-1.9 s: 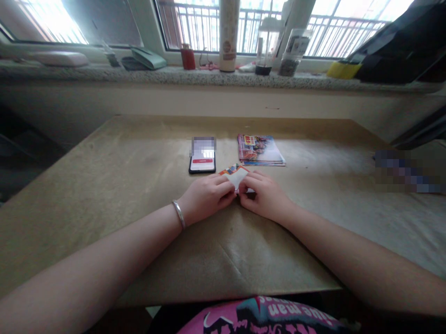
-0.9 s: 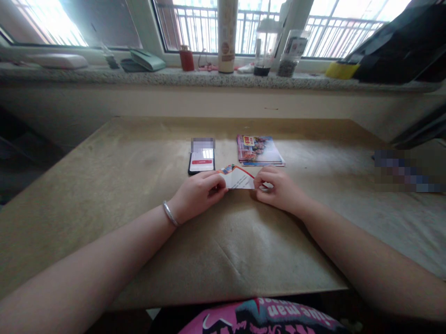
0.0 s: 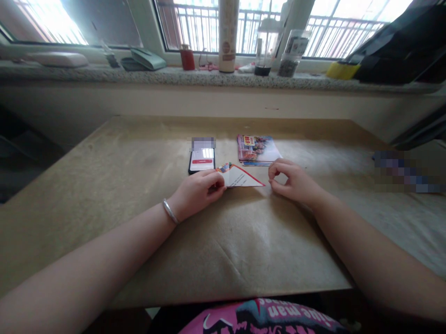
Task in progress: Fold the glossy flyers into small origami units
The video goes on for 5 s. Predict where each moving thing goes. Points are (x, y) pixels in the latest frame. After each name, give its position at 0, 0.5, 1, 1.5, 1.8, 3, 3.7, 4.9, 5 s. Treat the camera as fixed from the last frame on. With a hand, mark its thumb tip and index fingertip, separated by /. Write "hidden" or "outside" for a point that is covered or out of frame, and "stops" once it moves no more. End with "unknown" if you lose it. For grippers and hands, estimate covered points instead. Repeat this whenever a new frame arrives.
folded glossy flyer: (238, 177) (238, 179) (239, 179) (240, 178) (240, 178) (246, 191) (239, 201) (247, 183) (246, 183)
left hand: (223, 187)/(220, 190) (227, 191)/(225, 194) (228, 195)/(224, 195) (225, 194)/(221, 192) (226, 196)/(233, 195) (224, 190)/(226, 192) (224, 188)/(233, 178) (227, 196)/(235, 193) (227, 195)/(233, 192)
right hand: (273, 182)/(273, 184) (249, 192)/(251, 191) (257, 196)/(259, 198) (260, 197)/(263, 199) (256, 191)/(255, 192) (258, 183)/(253, 175) (255, 185)/(255, 182) (251, 189)/(250, 191) (249, 195)/(248, 195)

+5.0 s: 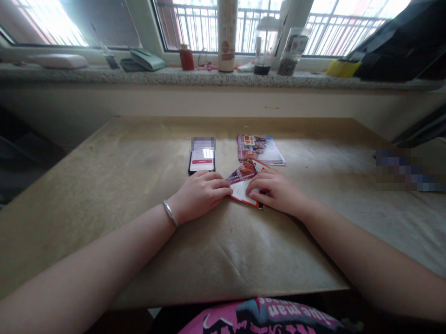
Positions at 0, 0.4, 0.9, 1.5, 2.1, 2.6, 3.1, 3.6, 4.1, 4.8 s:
left hand: (227, 195)/(233, 193) (231, 195)/(233, 190) (231, 193)/(232, 190) (227, 193)/(230, 193) (226, 200)/(238, 194) (225, 200)/(240, 196) (230, 210)/(247, 196) (227, 204)/(243, 197) stops
right hand: (250, 195)/(249, 196) (247, 212)/(238, 193) (259, 206)/(242, 193) (250, 200)/(258, 199) (258, 183)/(264, 190) (258, 184)/(266, 187) (253, 188)/(249, 182) (246, 188)/(250, 191) stops

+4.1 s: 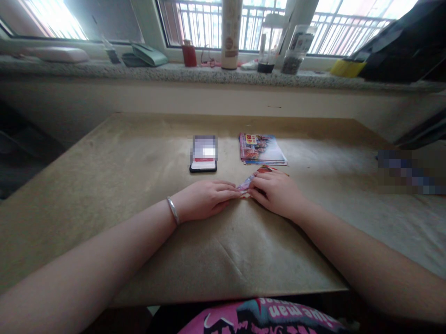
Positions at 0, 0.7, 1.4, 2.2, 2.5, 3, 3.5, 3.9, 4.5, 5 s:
left hand: (230, 202)/(246, 197) (232, 201)/(243, 196) (233, 201)/(240, 197) (229, 201)/(235, 199) (230, 201)/(235, 199) (229, 201)/(233, 200) (228, 200)/(228, 201) (227, 197)/(231, 197) (227, 195)/(229, 197) (230, 190)/(232, 191)
right hand: (249, 190)/(253, 193) (249, 189)/(253, 190) (249, 189)/(254, 190) (250, 188)/(255, 191) (242, 191)/(249, 191) (244, 190)/(249, 192) (244, 190)/(249, 193) (245, 190)/(250, 193) (245, 191)/(249, 192) (241, 187)/(243, 188)

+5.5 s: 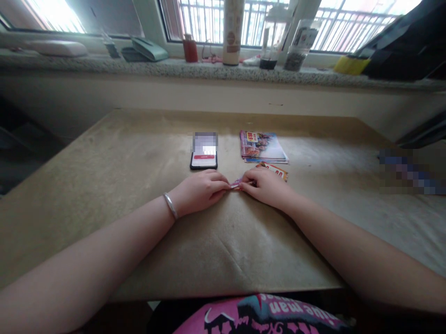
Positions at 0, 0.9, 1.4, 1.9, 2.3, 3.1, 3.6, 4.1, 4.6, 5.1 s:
left hand: (226, 191)/(233, 190) (234, 193)/(234, 190) (235, 193)/(234, 189) (228, 191)/(228, 192) (221, 192)/(221, 194) (232, 195)/(234, 191) (234, 200)/(237, 190) (232, 201)/(234, 192) (228, 199)/(235, 197) (230, 198)/(237, 195)
right hand: (240, 185)/(246, 189) (241, 183)/(245, 185) (241, 182)/(244, 184) (241, 183)/(245, 185) (241, 183)/(245, 185) (251, 182)/(255, 184) (254, 182)/(257, 183) (254, 189)/(257, 184) (253, 184)/(249, 184) (254, 185)/(249, 185)

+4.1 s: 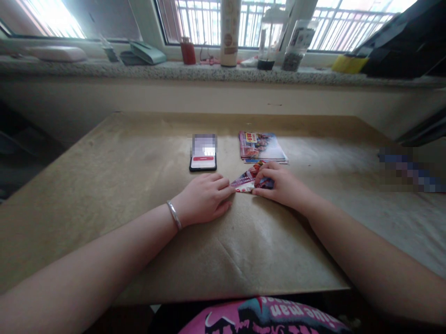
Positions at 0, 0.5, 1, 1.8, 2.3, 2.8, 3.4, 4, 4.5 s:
left hand: (231, 203)/(234, 194) (227, 201)/(234, 199) (229, 200)/(236, 196) (230, 201)/(236, 197) (229, 200)/(236, 198) (229, 200)/(236, 198) (228, 200)/(237, 196) (225, 202)/(232, 202) (219, 203)/(223, 207)
right hand: (254, 190)/(256, 185) (252, 185)/(248, 185) (253, 186)/(249, 187) (245, 194)/(237, 195) (255, 190)/(249, 193) (271, 186)/(263, 187) (268, 178)/(258, 178) (253, 193)/(243, 194) (254, 194)/(243, 194)

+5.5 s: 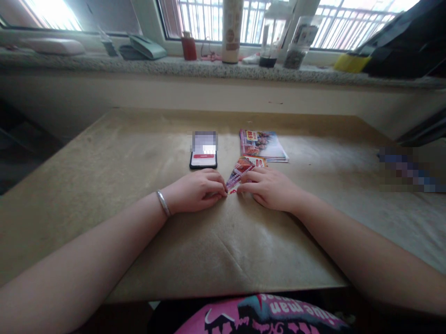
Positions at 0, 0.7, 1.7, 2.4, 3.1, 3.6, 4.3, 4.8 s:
folded glossy flyer: (244, 172) (245, 172) (250, 173) (249, 173) (243, 176) (242, 180) stops
left hand: (222, 196)/(226, 199) (225, 199)/(234, 196) (222, 196)/(229, 198) (219, 198)/(224, 202) (224, 191)/(238, 182) stops
right hand: (251, 191)/(237, 192) (265, 188)/(247, 189) (285, 178)/(269, 185) (280, 174)/(272, 181) (261, 176)/(257, 172) (260, 177)/(252, 170) (261, 186)/(261, 187) (252, 191)/(242, 180)

